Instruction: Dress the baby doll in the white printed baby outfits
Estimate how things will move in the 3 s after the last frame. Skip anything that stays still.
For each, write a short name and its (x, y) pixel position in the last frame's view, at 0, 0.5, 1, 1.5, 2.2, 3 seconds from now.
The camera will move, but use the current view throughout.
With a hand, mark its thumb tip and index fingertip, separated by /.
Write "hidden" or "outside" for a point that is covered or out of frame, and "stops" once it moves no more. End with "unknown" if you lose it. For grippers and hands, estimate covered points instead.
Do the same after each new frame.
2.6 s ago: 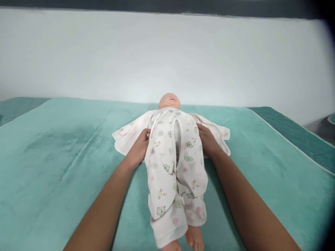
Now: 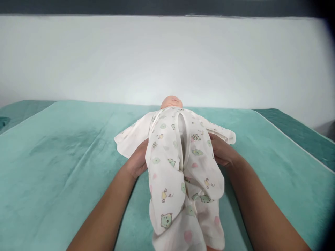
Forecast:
white printed baby pants: (184, 174) (186, 173) (184, 174) (186, 174) (181, 174) (176, 176)
left hand: (163, 144)/(165, 139) (163, 149)/(165, 135) (161, 142)/(159, 138) (159, 145)/(157, 141) (161, 142)/(161, 141) (161, 148)/(161, 139)
right hand: (196, 145)/(190, 138) (197, 140)/(191, 133) stops

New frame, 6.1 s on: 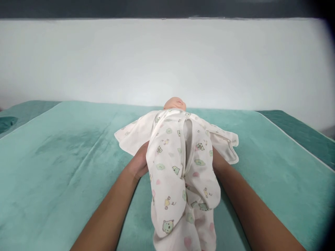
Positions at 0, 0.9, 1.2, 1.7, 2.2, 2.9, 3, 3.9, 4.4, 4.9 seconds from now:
baby doll: (180, 135) (179, 135) (179, 134) (178, 134) (176, 134) (176, 134) (176, 134) (174, 130) stops
white printed baby pants: (183, 178) (182, 176) (180, 177) (182, 177) (182, 174) (180, 174) (179, 173) (179, 172) (179, 169) (180, 167)
left hand: (163, 146)/(164, 145) (165, 146)/(166, 141) (165, 147)/(166, 143) (162, 145)/(163, 142) (157, 140)/(158, 138) (161, 135)/(160, 133) (158, 134)/(158, 132) (165, 117)/(161, 119) (165, 113)/(163, 118) (161, 112)/(158, 116)
right hand: (192, 143)/(188, 140) (191, 143)/(186, 134) (189, 150)/(185, 139) (191, 145)/(186, 141) (194, 142)/(190, 142) (194, 132)/(190, 130) (195, 134)/(192, 131) (189, 122)/(190, 124) (185, 116)/(185, 120) (184, 113)/(188, 117)

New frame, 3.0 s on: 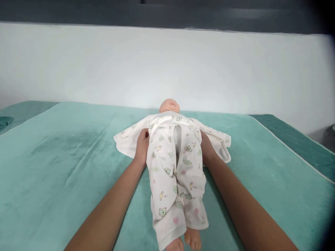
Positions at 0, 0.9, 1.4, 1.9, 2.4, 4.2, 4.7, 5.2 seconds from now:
left hand: (156, 135)/(155, 133) (162, 119)/(159, 121) (163, 115)/(161, 120) (159, 114)/(155, 118) (158, 124)/(165, 119) (160, 136)/(160, 136) (161, 138)/(158, 139) (160, 137)/(160, 137)
right hand: (191, 135)/(188, 132) (185, 124)/(186, 126) (181, 118)/(182, 122) (180, 116)/(185, 120) unknown

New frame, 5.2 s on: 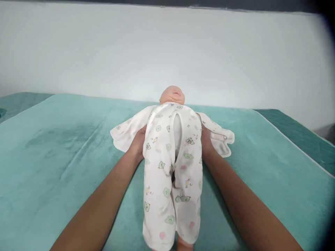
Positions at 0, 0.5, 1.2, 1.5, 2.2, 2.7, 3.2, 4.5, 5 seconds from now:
baby doll: (173, 125) (173, 126) (172, 134) (172, 134) (172, 134) (172, 134) (172, 134) (171, 127) (172, 128)
white printed baby pants: (173, 167) (173, 166) (172, 167) (172, 172) (171, 191) (176, 181) (177, 179) (171, 162) (176, 170)
left hand: (158, 131)/(159, 131) (159, 129)/(161, 129) (145, 183)/(147, 171) (149, 242)/(152, 225) outside outside/(197, 241) outside (158, 158)/(159, 148) (160, 159)/(159, 155)
right hand: (191, 126)/(188, 130) (188, 130)/(187, 131) (201, 193)/(198, 174) outside/(165, 243) outside (209, 246)/(204, 249) outside (184, 156)/(180, 149) (185, 169)/(184, 148)

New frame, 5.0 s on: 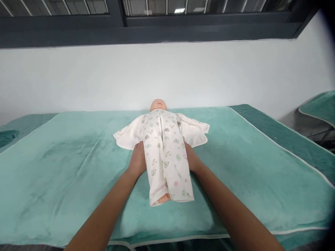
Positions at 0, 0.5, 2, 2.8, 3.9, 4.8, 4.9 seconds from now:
left hand: (154, 151)/(153, 148) (149, 151)/(148, 151) (124, 146)/(122, 143) (165, 140)/(170, 141) (151, 110)/(153, 112) (157, 111)/(158, 112) (157, 110)/(158, 112)
right hand: (171, 153)/(169, 139) (175, 150)/(175, 148) (171, 110)/(172, 116) (165, 113)/(169, 119) (165, 110)/(169, 116) (160, 109)/(160, 111) (159, 109)/(158, 111)

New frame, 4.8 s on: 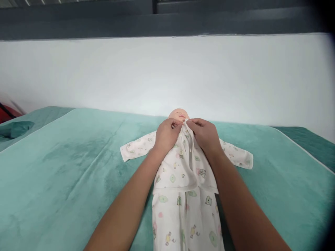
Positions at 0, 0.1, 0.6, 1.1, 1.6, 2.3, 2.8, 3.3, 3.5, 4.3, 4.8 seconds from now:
left hand: (180, 125)/(181, 127) (181, 124)/(182, 126) (183, 124)/(184, 125) (183, 123)/(184, 124) (181, 128)/(181, 121) (173, 131)/(182, 130) (182, 138)/(183, 141) (184, 132)/(184, 135) (183, 131)/(183, 135) (185, 134)/(184, 131) (188, 135)/(183, 129)
right hand: (187, 124)/(185, 127) (185, 125)/(183, 127) (188, 127)/(184, 127) (185, 129)/(182, 131) (183, 131)/(181, 132) (187, 140)/(189, 143) (191, 139)/(191, 143) (188, 138)/(188, 141) (190, 143)/(190, 143) (187, 136)/(186, 136) (184, 143)/(183, 138)

